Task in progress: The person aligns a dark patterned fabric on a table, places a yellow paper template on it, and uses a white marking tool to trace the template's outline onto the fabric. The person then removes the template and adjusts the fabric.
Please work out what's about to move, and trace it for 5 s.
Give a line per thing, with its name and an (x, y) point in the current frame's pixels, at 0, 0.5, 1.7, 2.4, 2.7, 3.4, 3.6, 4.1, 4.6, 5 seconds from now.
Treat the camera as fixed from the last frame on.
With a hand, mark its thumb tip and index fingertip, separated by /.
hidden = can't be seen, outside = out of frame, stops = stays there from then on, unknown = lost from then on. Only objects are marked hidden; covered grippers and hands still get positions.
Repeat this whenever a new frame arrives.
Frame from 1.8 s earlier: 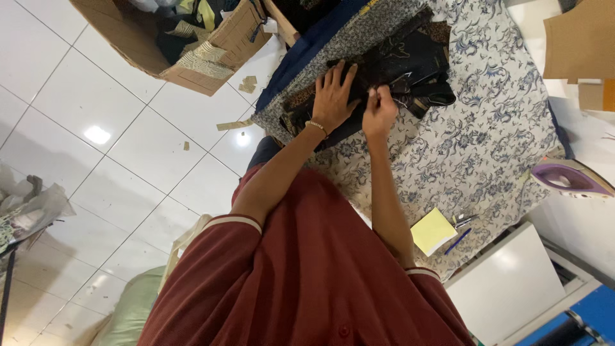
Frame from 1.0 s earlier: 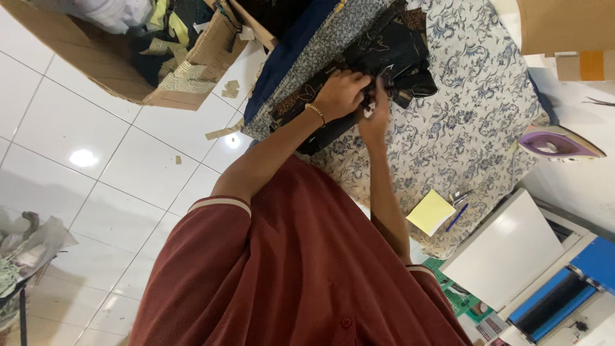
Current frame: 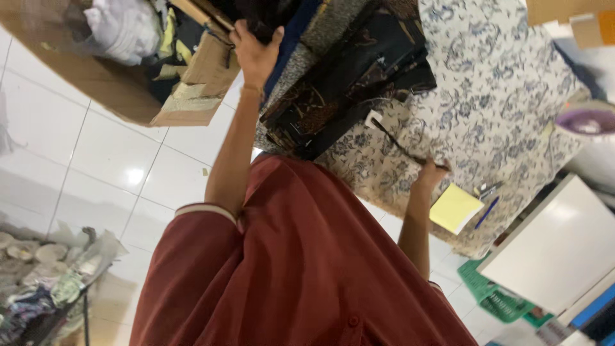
stack of dark batik fabric: (346, 82) (375, 94) (394, 113) (397, 118) stops
thin fabric tie with white tag: (404, 151) (454, 171) stops
bundle of small brown-patterned fabric pieces: hidden hidden (366, 122) (366, 122) (360, 120) (366, 127) (371, 124) (380, 127) stops
left hand: (272, 28)/(249, 19) (354, 94)/(345, 71) (346, 93)/(322, 80) (327, 96)/(312, 78) (324, 96)/(304, 82) (361, 110)/(355, 77) (379, 115)/(374, 67) (373, 137)/(364, 115) (373, 120)/(370, 104) (370, 129)/(359, 100)
right hand: (435, 152)/(445, 151) (351, 114)/(389, 120) (414, 128)/(424, 125) (371, 84)/(395, 56) (373, 90)/(395, 67) (376, 99)/(397, 84) (379, 106)/(390, 96) (397, 103)/(401, 100) (377, 133)/(373, 124) (370, 141)/(376, 125)

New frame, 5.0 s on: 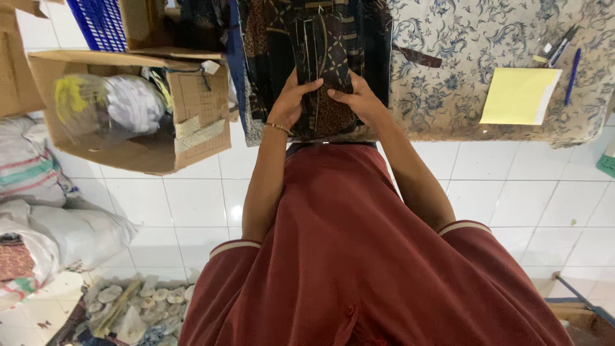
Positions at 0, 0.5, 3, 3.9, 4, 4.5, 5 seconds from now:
bundle of small brown-patterned fabric pieces: (324, 75) (333, 74) outside outside stops
narrow black fabric piece with gold stripes: hidden hidden (240, 26) (240, 26) (240, 26) (242, 35) (267, 5)
left hand: (324, 81)/(304, 61) (332, 70)/(323, 53) outside (226, 35)/(205, 29) (226, 37)/(206, 32) (238, 63)/(211, 56) (267, 39)/(248, 22)
right hand: (326, 93)/(326, 74) (342, 104)/(339, 90) outside outside outside outside (286, 16)/(303, 9)

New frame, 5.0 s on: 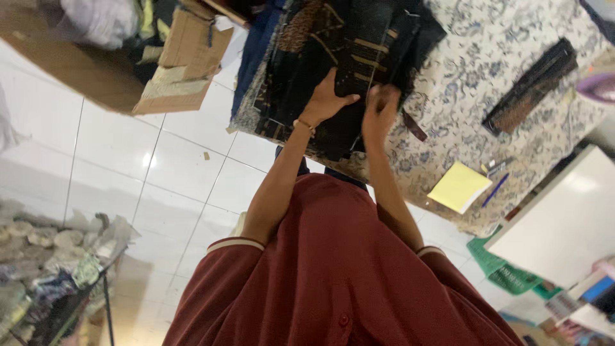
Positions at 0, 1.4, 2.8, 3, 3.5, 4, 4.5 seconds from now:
narrow black fabric piece with gold stripes: (367, 67) (521, 74) (507, 68) stops
large black and gold batik panel: hidden (285, 58) (285, 58) (293, 75) (398, 75) (500, 129) (419, 95)
left hand: (359, 98)/(341, 68) (467, 118)/(469, 121) (247, 80)/(234, 72) (263, 85)/(256, 74) (372, 160)/(388, 136) (410, 146)/(405, 118) (380, 97)/(357, 68)
right hand: (378, 85)/(387, 82) (562, 38)/(601, 34) (372, 105)/(392, 82) (338, 98)/(354, 77) (409, 88)/(419, 70) (515, 162)/(527, 133) (462, 97)/(472, 69)

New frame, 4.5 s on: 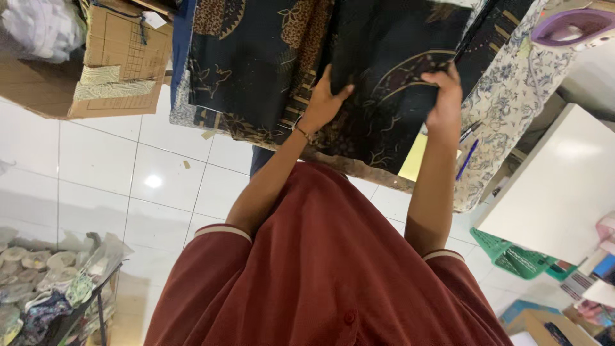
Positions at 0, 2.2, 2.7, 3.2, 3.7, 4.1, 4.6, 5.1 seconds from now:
narrow black fabric piece with gold stripes: (495, 38) (495, 38) (495, 38) (495, 38) (495, 38) (495, 38) (497, 46) (499, 55)
large black and gold batik panel: (394, 82) (369, 63) (404, 78) (421, 92) (430, 86) (396, 117) (392, 157) (407, 124)
yellow paper sheet: (414, 159) (414, 159) (414, 159) (414, 159) (414, 159) (437, 155) (444, 160) (473, 173)
right hand: (430, 77)/(438, 52) (403, 103)/(419, 93) (393, 138)/(406, 133) (407, 141)/(425, 143) (448, 183)/(457, 182) (466, 160)/(490, 151) (459, 150)/(470, 146) (457, 55)/(485, 33)

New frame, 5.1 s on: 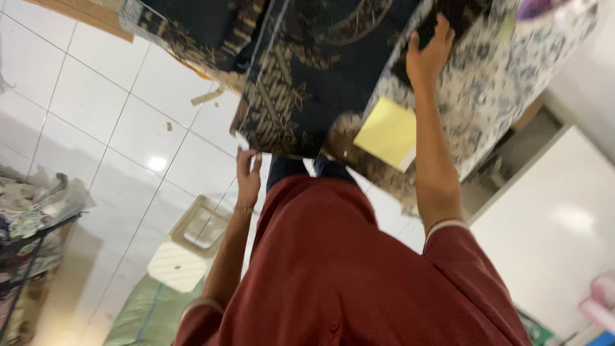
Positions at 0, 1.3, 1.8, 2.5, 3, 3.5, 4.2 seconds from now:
narrow black fabric piece with gold stripes: (447, 34) hidden (406, 53) stops
large black and gold batik panel: (317, 58) (334, 46) (306, 80) (334, 44) stops
yellow paper sheet: (389, 133) (389, 133) (376, 149) (355, 114) (259, 140) (286, 119) (293, 158)
left hand: (261, 155)/(259, 154) (268, 134)/(265, 131) (296, 148)/(292, 140) (323, 113)/(307, 95) (292, 122)/(255, 68) (296, 141)/(306, 131) (310, 148)/(310, 137)

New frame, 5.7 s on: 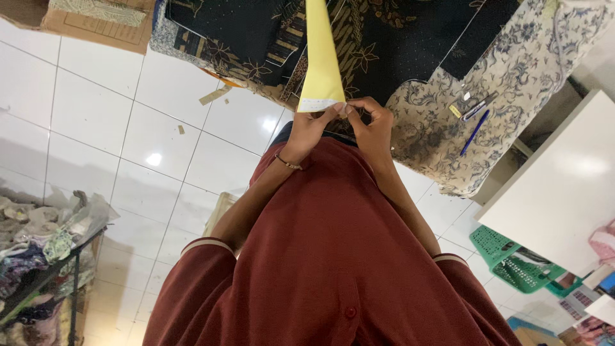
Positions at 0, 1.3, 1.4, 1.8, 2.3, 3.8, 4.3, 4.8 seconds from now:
yellow paper sheet: (321, 67) (256, 81) (255, 78) (276, 65) (287, 49) (322, 11) stops
left hand: (338, 107)/(339, 101) (276, 104)/(270, 101) (276, 103)/(270, 100) (292, 98)/(285, 94) (304, 82)/(299, 76) (336, 52)/(331, 47) stops
right hand: (348, 108)/(345, 105) (330, 105)/(332, 88) (329, 103)/(330, 88) (347, 86)/(347, 78) outside outside outside outside

